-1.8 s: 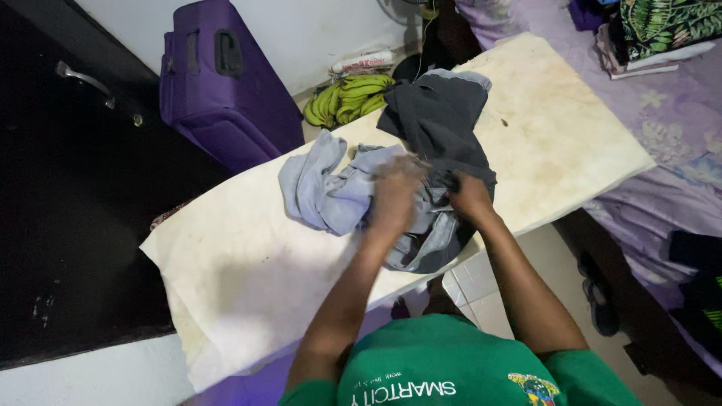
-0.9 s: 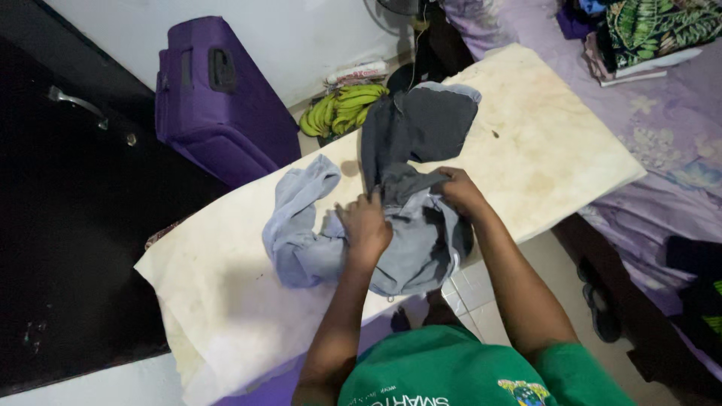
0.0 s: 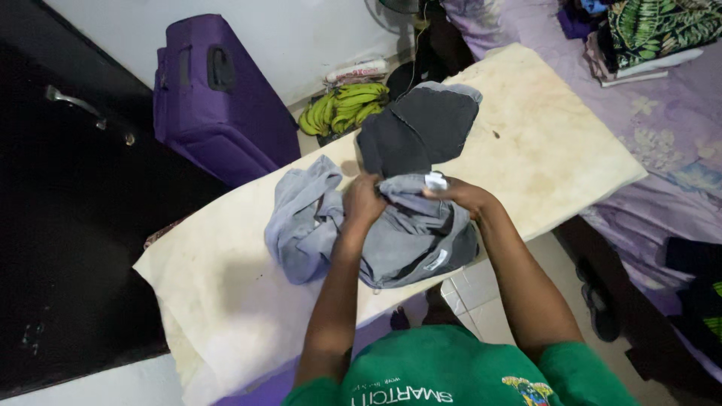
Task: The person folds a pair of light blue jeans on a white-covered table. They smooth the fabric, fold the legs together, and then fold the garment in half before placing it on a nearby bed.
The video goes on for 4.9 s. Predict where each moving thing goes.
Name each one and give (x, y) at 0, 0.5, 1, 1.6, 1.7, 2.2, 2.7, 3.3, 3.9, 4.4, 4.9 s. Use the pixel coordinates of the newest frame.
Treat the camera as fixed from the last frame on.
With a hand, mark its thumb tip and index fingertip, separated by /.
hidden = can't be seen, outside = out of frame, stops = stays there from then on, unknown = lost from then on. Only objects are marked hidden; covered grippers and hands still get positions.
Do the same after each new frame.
light blue-grey jeans: (397, 209) (401, 212) (402, 217) (398, 215) (403, 218) (396, 216) (395, 214) (401, 212) (402, 220) (396, 225) (400, 227)
left hand: (390, 196)/(382, 184) (405, 221)/(399, 198) (400, 201)/(400, 188) (402, 198)/(404, 192) (405, 209)/(406, 195) (398, 195)/(394, 181) (383, 194)/(378, 180) (391, 195)/(383, 183) (400, 196)/(394, 186) (410, 211)/(409, 197) (401, 195)/(401, 185)
right hand: (429, 199)/(424, 186) (437, 189)/(430, 185) (433, 201)/(434, 180) (425, 200)/(431, 174) (427, 195)/(432, 175) (424, 210)/(430, 195) (415, 221)/(422, 185) (422, 207)/(417, 193) (426, 201)/(421, 184) (430, 191)/(436, 174) (426, 209)/(440, 176)

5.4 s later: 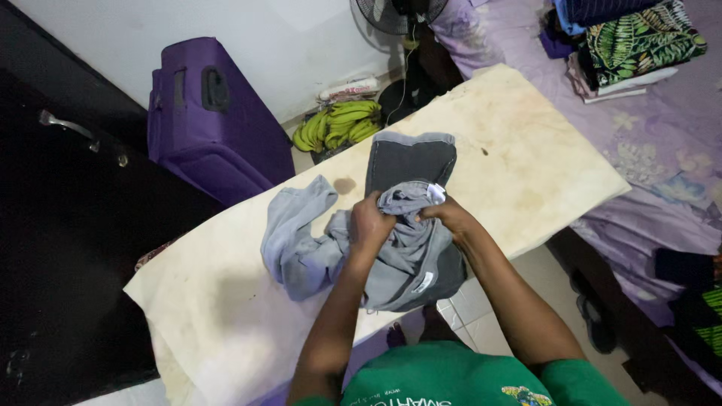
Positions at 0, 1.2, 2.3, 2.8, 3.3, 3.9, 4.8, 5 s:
light blue-grey jeans: (397, 237) (395, 241) (382, 233) (393, 240) (387, 242) (388, 230) (386, 242) (382, 237)
left hand: (392, 211)/(385, 200) (405, 218)/(402, 197) (368, 193)/(349, 176) (401, 202)/(398, 201) (373, 190)/(374, 179) (376, 200)/(375, 196) (403, 183)/(397, 177) (372, 166)/(372, 153)
right hand: (421, 217)/(411, 200) (431, 212)/(425, 185) (431, 226)/(436, 220) (430, 233)/(434, 226) (438, 242)/(443, 233) (443, 186)/(450, 187) (406, 206)/(412, 192) (411, 238)/(416, 227)

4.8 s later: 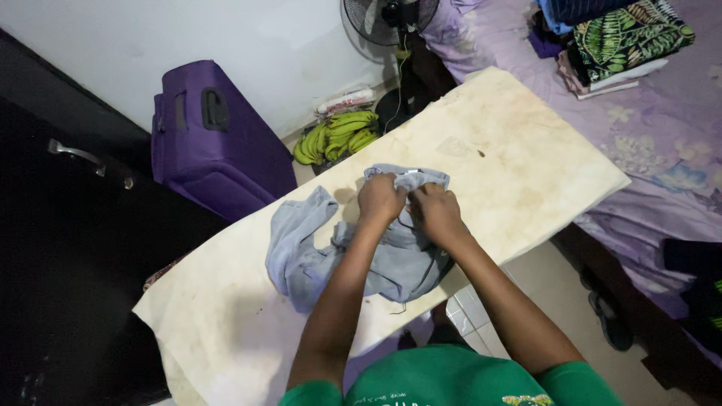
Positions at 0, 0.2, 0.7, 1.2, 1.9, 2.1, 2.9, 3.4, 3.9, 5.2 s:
left hand: (403, 187)/(396, 181) (371, 171)/(370, 159) (408, 179)/(400, 167) (399, 199)/(397, 192) (380, 196)/(378, 199) (382, 194)/(379, 193) (385, 196)/(386, 178) (385, 186)/(379, 185) (379, 180)/(379, 190) (402, 180)/(403, 173)
right hand: (407, 209)/(412, 195) (414, 241)/(418, 229) (418, 200)/(431, 181) (442, 192)/(446, 180) (406, 203)/(409, 194) (402, 211)/(406, 204) (408, 224)/(410, 220) (427, 209)/(427, 190) (437, 203)/(439, 191) (412, 210)/(420, 206)

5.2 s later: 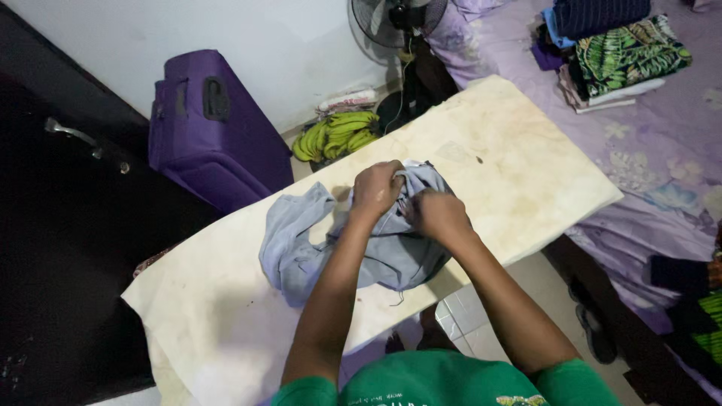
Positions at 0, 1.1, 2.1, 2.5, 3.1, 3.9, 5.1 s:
light blue-grey jeans: (381, 239) (382, 231) (395, 244) (382, 226) (398, 234) (392, 229) (404, 244)
left hand: (400, 178)/(401, 171) (391, 168)/(384, 163) (413, 199)/(406, 198) (336, 155)/(344, 151) (406, 217)/(395, 194) (382, 248)/(366, 209) (400, 260)/(388, 236)
right hand: (408, 208)/(416, 205) (424, 201)/(422, 197) (439, 200)/(449, 184) (442, 191)/(451, 177) (462, 172)/(452, 180) (453, 212)/(468, 205) (484, 247)/(487, 229)

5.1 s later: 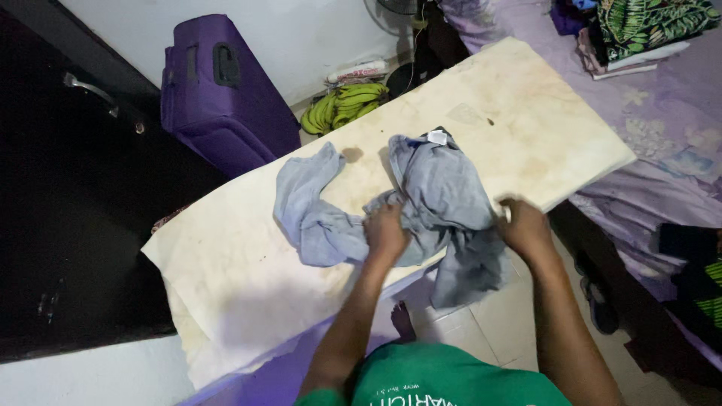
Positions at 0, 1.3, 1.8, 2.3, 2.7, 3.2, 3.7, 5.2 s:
light blue-grey jeans: (415, 214) (494, 313) (491, 349) (497, 386) (506, 372) (515, 353) (521, 351) (431, 198)
left hand: (411, 230)/(400, 206) (500, 314)/(489, 304) (459, 344)/(453, 341) (473, 365)/(451, 341) (472, 341)/(467, 317) (507, 347)/(507, 323) (501, 314)/(496, 305) (348, 144)/(332, 136)
right hand: (496, 215)/(498, 198) (544, 289)/(535, 266) (518, 333)/(508, 318) (533, 394)/(528, 375) (538, 342)/(548, 333) (544, 304)/(546, 292) (533, 325)/(528, 293) (474, 83)/(479, 64)

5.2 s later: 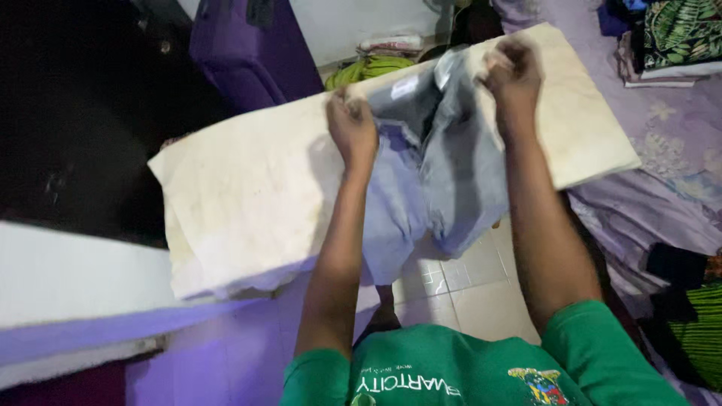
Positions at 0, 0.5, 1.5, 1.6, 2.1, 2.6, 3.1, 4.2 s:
left hand: (361, 100)/(346, 90) (410, 157)/(400, 133) (415, 172)/(415, 172) (416, 174)/(417, 172) (421, 180)/(417, 180) (419, 182)/(412, 182) (419, 184)/(417, 188) (417, 175)/(421, 171)
right hand: (493, 64)/(502, 46) (428, 165)/(431, 153) (435, 163)/(436, 166) (429, 166)/(434, 166) (428, 177)/(431, 178) (427, 175)/(428, 178) (426, 180)/(427, 181) (426, 183)/(430, 184)

